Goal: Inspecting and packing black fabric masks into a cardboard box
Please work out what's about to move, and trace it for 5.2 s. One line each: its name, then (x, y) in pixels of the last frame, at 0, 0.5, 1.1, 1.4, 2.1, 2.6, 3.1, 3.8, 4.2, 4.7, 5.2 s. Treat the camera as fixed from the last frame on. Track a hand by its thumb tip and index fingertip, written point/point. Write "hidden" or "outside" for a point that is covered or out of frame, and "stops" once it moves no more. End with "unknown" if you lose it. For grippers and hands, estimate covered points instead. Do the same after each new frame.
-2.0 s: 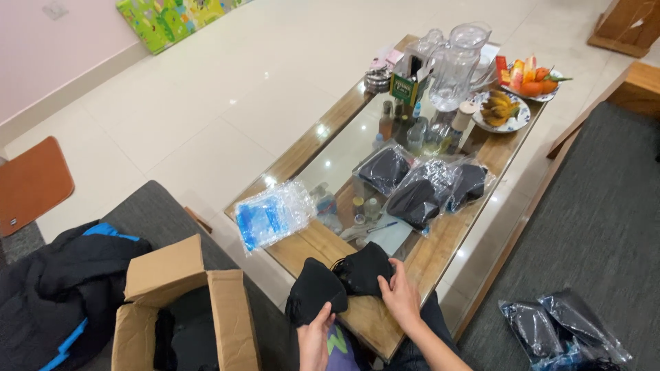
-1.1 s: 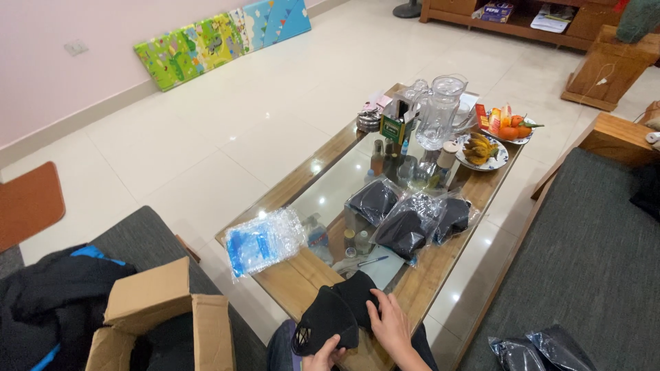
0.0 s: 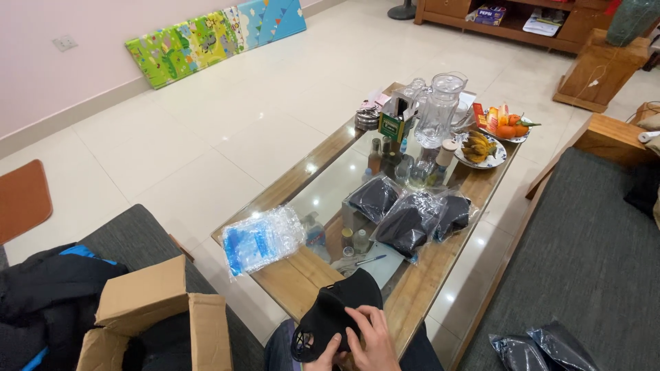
bunch of black fabric masks: (322, 326) (328, 330) (302, 338) (314, 335) (328, 330) (328, 325) (329, 325) (323, 325) (322, 323) (301, 328) (317, 327)
left hand: (340, 334)/(325, 327) (348, 343)/(335, 330) (320, 348)/(308, 342) (328, 348)/(321, 344) (341, 344)/(325, 331) (343, 338)/(330, 323) (346, 338)/(337, 328) (341, 339)/(329, 326) (336, 342)/(330, 333) (316, 343)/(304, 333) (331, 342)/(313, 332)
right hand: (349, 327)/(347, 308) (358, 326)/(356, 318) (369, 302)/(375, 298) (369, 304)/(382, 282) (367, 305)/(377, 283) (358, 327)/(354, 310) (358, 324)/(353, 302) (354, 335)/(353, 325) (353, 330)/(349, 326) (373, 305)/(376, 301) (364, 306)/(369, 287)

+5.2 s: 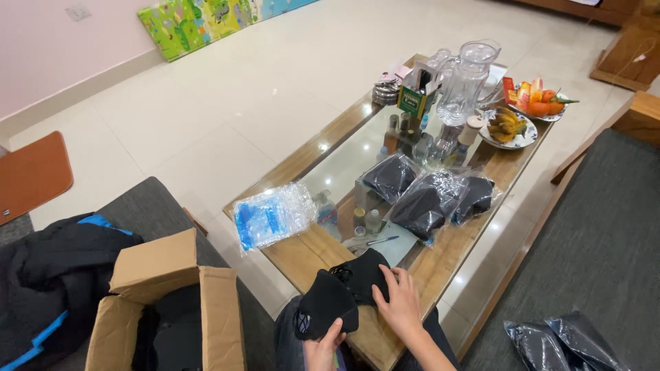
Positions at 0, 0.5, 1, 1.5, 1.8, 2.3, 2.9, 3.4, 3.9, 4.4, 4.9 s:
bunch of black fabric masks: (326, 303) (337, 299) (340, 299) (344, 308) (344, 307) (336, 299) (301, 306) (326, 302) (332, 302) (337, 300) (340, 300)
left hand: (340, 318)/(323, 308) (352, 317)/(342, 302) (357, 316)/(345, 301) (360, 321)/(353, 308) (360, 321)/(346, 303) (352, 319)/(346, 312) (315, 318)/(306, 313) (339, 317)/(329, 306) (345, 318)/(337, 308) (348, 316)/(336, 300) (352, 318)/(342, 304)
right hand: (375, 286)/(381, 267) (375, 290)/(382, 267) (370, 291)/(364, 278) (360, 288)/(354, 269) (361, 290)/(355, 279) (364, 311)/(361, 305) (386, 289)/(389, 291) (384, 288)/(388, 267) (384, 287)/(383, 271) (378, 290)/(370, 279) (367, 301)/(362, 280)

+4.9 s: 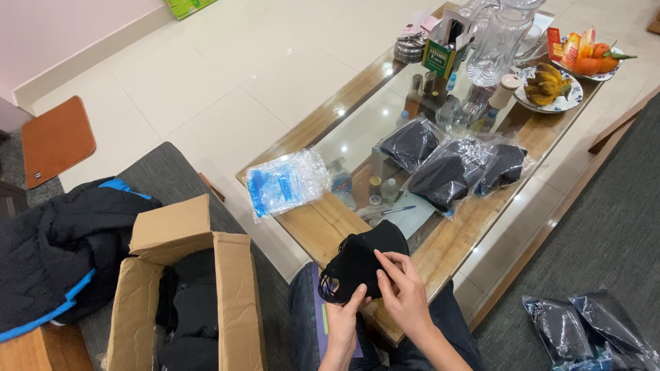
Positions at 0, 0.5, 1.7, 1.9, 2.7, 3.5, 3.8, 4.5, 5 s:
bunch of black fabric masks: (353, 270) (348, 270) (332, 268) (334, 270) (350, 271) (358, 269) (353, 272) (346, 269) (320, 274)
left hand: (365, 287)/(354, 273) (363, 286)/(354, 271) (345, 284)/(342, 277) (346, 286)/(342, 278) (361, 289)/(361, 286) (367, 288)/(361, 274) (366, 288)/(362, 277) (361, 286)/(357, 278) (334, 284)/(329, 277)
right hand: (381, 273)/(375, 251) (375, 279)/(373, 272) (396, 256)/(402, 264) (394, 256)/(407, 237) (395, 255)/(404, 237) (377, 273)/(376, 249) (379, 273)/(376, 258) (375, 279)/(369, 275) (398, 253)/(402, 258)

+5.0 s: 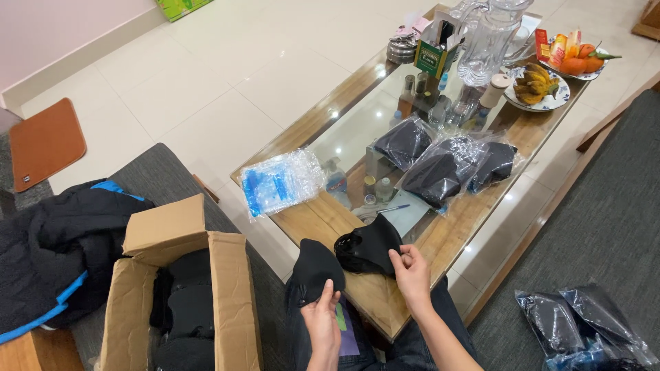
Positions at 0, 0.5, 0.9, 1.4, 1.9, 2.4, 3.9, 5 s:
bunch of black fabric masks: (316, 273) (306, 273) (317, 274) (335, 270) (355, 272) (339, 272) (333, 271) (334, 279)
left hand: (330, 283)/(325, 276) (319, 284)/(309, 275) (332, 284)/(324, 276) (349, 287)/(340, 275) (361, 286)/(354, 271) (350, 281)/(348, 279) (346, 287)/(340, 279) (345, 291)/(329, 286)
right hand: (392, 250)/(396, 256) (376, 252)/(378, 253) (391, 251)/(395, 252) (389, 254)/(400, 237) (370, 269)/(367, 252) (366, 276)/(363, 269) (392, 257)/(393, 242) (353, 278)/(351, 274)

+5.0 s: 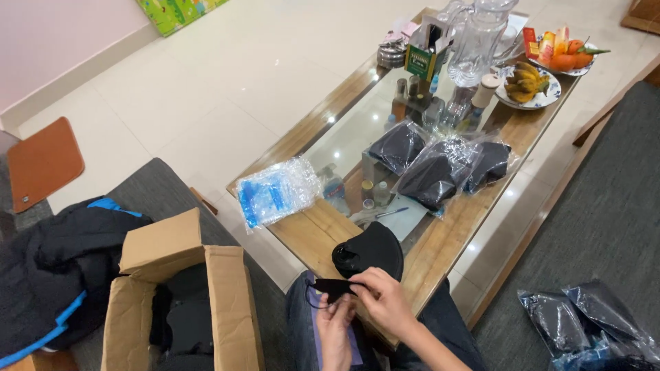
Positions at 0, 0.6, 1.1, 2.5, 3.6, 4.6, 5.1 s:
stack of black fabric masks: (369, 253) (369, 253) (378, 254) (380, 270) (366, 274) (367, 267) (378, 264)
clear plastic bag with blue print: hidden hidden hidden hidden hidden (280, 190) (286, 207)
left hand: (346, 299)/(329, 294) (342, 279)/(341, 267) (369, 256)/(361, 227) (369, 281)/(382, 245) (354, 264)/(353, 250) (291, 207)/(295, 213) (297, 238)/(308, 208)
right hand: (352, 286)/(350, 282) (388, 259)/(399, 240) (382, 262)/(398, 241) (396, 282)/(389, 253) (378, 277)/(385, 248) (381, 270)/(379, 260) (393, 267)/(390, 255)

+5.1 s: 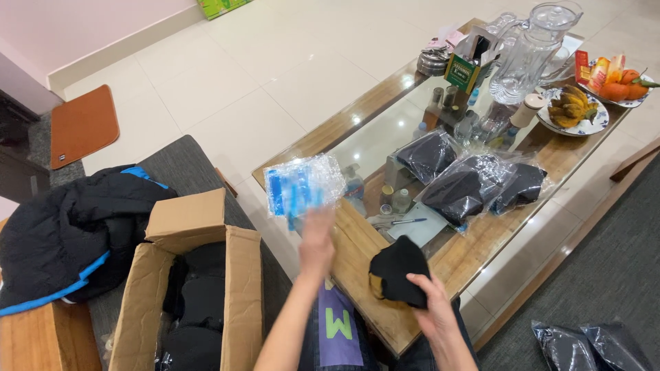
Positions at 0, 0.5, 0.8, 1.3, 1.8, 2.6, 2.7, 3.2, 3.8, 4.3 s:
stack of black fabric masks: (400, 272) (413, 269) (402, 270) (408, 271) (398, 278) (406, 278) (404, 279) (399, 274) (410, 268) (415, 261)
clear plastic bag with blue print: (310, 201) (348, 244) (348, 245) (346, 245) (353, 241) (368, 239) (372, 221) (358, 236) stops
left hand: (316, 233)/(332, 204) (377, 269)/(371, 261) (370, 266)/(366, 261) (363, 261)/(365, 261) (359, 263)/(362, 265) (386, 287)/(388, 276) (367, 280)/(339, 263) (371, 264)/(368, 252) (370, 255)/(370, 259) (363, 265)/(372, 256)
right hand: (409, 276)/(408, 264) (418, 275)/(424, 259) (406, 273)/(410, 260) (413, 276)/(419, 261) (400, 277)/(407, 261) (407, 272)/(410, 262) (410, 271)/(411, 262) (403, 266)/(405, 263) (418, 261)/(421, 254) (427, 256)/(427, 245)

